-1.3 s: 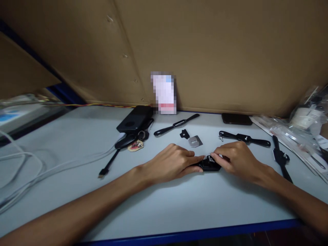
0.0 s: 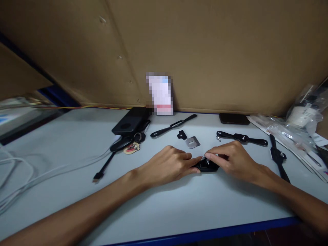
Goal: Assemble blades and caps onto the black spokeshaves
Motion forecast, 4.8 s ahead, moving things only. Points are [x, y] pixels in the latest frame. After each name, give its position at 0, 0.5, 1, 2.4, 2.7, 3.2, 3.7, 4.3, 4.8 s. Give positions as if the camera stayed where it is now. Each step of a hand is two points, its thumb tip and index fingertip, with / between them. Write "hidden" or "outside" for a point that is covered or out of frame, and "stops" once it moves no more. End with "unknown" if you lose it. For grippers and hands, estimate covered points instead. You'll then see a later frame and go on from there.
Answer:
right hand: [207, 154]/[207, 163] [203, 163]/[202, 172] [220, 152]/[225, 161] [216, 171]/[214, 165] [219, 165]/[219, 163] [226, 162]/[223, 170] [226, 163]/[222, 169] [225, 163]/[224, 167] [217, 164]/[214, 162]

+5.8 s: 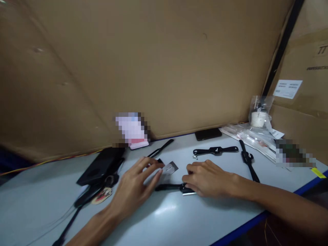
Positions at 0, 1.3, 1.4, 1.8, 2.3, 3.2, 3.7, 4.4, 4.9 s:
black spokeshave: [188, 189] [206, 161] stops
black spokeshave: [158, 151] [174, 158] [170, 160] [167, 161] [164, 163] [186, 190] [185, 190] [188, 197] [188, 194]
slotted steel blade: [170, 168] [184, 167] [187, 166] [194, 163] [194, 164] [189, 175] [191, 164] [193, 178] [197, 173]
small black spokeshave cap: [160, 163] [177, 179] [182, 178] [186, 172] [189, 168] [185, 175] [163, 163] stops
left hand: [161, 170]/[165, 166] [163, 174]/[174, 162] [159, 171]/[167, 164] [162, 166]/[163, 162] [162, 169]/[160, 164] [181, 199]/[177, 192] [181, 198]/[178, 192] [180, 205]/[179, 197] [180, 202]/[180, 193]
right hand: [191, 183]/[189, 183] [182, 187]/[175, 180] [185, 181]/[180, 181] [191, 170]/[186, 163] [194, 169]/[189, 168] [188, 172]/[181, 170] [193, 162]/[184, 157] [202, 178]/[186, 178] [193, 174]/[191, 173]

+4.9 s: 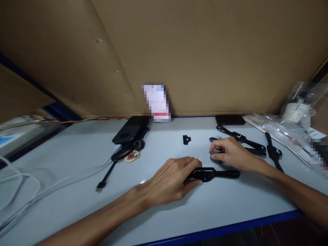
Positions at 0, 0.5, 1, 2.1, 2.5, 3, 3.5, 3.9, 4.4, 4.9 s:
slotted steel blade: [216, 156] [205, 163] [203, 177] [203, 174] [206, 170] [208, 157] [207, 161] [206, 161] [206, 165] [205, 176]
left hand: [199, 179]/[199, 171] [198, 179]/[193, 176] [196, 174]/[187, 179] [197, 171]/[188, 179] [195, 178]/[189, 183] [201, 183]/[189, 183] [201, 182]/[190, 182] stops
right hand: [213, 157]/[211, 156] [206, 162]/[204, 158] [207, 185]/[202, 170] [204, 180]/[197, 164] [202, 164]/[198, 162] [210, 158]/[204, 150] [209, 162]/[206, 153] [209, 161]/[202, 155] [207, 164]/[203, 161] [210, 182]/[203, 170]

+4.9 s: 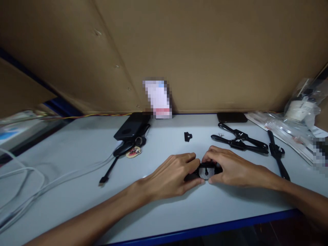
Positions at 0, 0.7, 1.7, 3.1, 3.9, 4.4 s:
small black spokeshave cap: [188, 137] [188, 137] [197, 137] [202, 173] stops
small silver thumbscrew: [221, 135] [221, 135] hidden hidden [221, 134] [207, 170]
right hand: [211, 179]/[204, 167] [209, 182]/[204, 168] [198, 139]/[199, 138] [214, 149]/[217, 152] [221, 135]/[222, 136] [215, 166]/[216, 170]

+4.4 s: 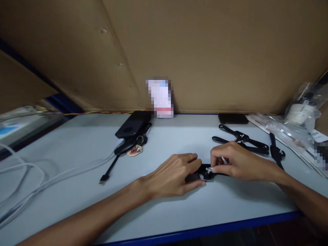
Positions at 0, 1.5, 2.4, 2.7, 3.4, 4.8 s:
small silver thumbscrew: [209, 170] [205, 175] [205, 175] [203, 175] [202, 173] [207, 172]
right hand: [216, 167]/[217, 170] [209, 172]/[209, 177] [210, 176]/[205, 182] [206, 176]/[208, 182] [205, 169]/[210, 175] [217, 170]/[214, 178]

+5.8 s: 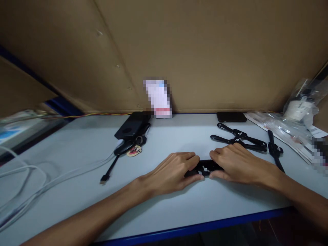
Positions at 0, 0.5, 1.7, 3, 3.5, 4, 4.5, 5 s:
black spokeshave: [206, 167] [205, 166] [204, 167] [200, 167] [189, 146] [191, 126] stops
black spokeshave: [275, 150] [275, 150] [275, 150] [275, 150] [275, 150] [271, 149] [268, 143] [250, 143]
small black spokeshave cap: [205, 170] [205, 170] [205, 170] [200, 169] [189, 147] [192, 126] stops
small silver thumbscrew: [206, 169] [206, 169] [201, 171] [199, 171] [188, 146] [193, 123] stops
left hand: [204, 175]/[191, 173] [205, 174]/[190, 173] [204, 174]/[190, 173] [203, 176]/[189, 173] [187, 150]/[173, 154] [186, 144]/[188, 130] [188, 145]/[193, 136] [190, 146]/[196, 138]
right hand: [211, 175]/[216, 164] [212, 173]/[215, 163] [214, 169]/[206, 174] [205, 170]/[207, 169] [257, 128]/[261, 127] [256, 131]/[258, 127] [252, 131]/[255, 132] [235, 124]/[236, 126]

